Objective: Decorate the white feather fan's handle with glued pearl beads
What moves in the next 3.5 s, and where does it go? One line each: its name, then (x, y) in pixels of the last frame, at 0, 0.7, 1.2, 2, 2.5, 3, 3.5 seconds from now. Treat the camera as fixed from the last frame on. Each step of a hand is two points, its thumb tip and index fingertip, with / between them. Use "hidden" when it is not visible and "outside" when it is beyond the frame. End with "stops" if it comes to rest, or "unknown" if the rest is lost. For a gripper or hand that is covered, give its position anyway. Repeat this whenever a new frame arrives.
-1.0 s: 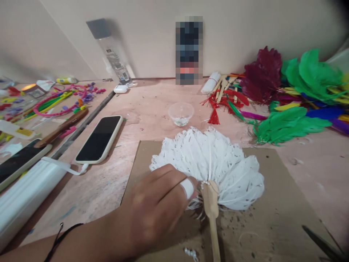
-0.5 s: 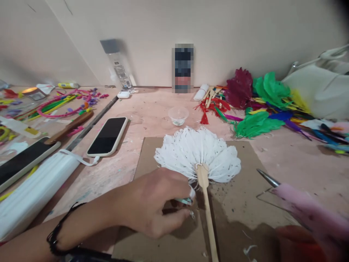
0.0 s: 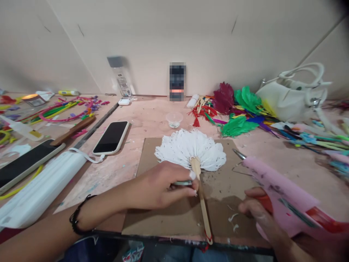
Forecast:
pink hot glue gun: (286, 204) (249, 200) (247, 198) (271, 211) (275, 212) (270, 215) (261, 211)
small teal metal tweezers: (183, 183) (183, 187) (184, 188) (189, 183) (205, 200) (206, 207) (206, 210)
left hand: (197, 194)/(194, 198) (198, 199)/(205, 204) (198, 201)/(205, 206) (190, 187)/(197, 199) (205, 205)/(207, 204) (204, 207)/(208, 209) (205, 210)/(209, 214)
right hand: (244, 203)/(243, 200) (205, 202)/(208, 196) (210, 200)/(210, 191) (222, 204)/(223, 195) (224, 202)/(220, 201) (218, 204)/(218, 207) (216, 203)/(213, 204)

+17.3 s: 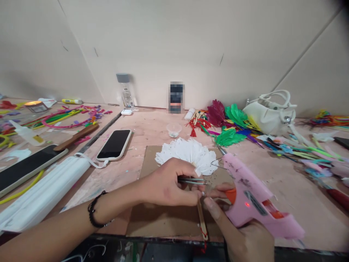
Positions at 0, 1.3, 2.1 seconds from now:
small teal metal tweezers: (190, 180) (184, 181) (205, 195)
left hand: (198, 197)/(201, 199) (177, 193)/(181, 196) (204, 197)/(212, 200)

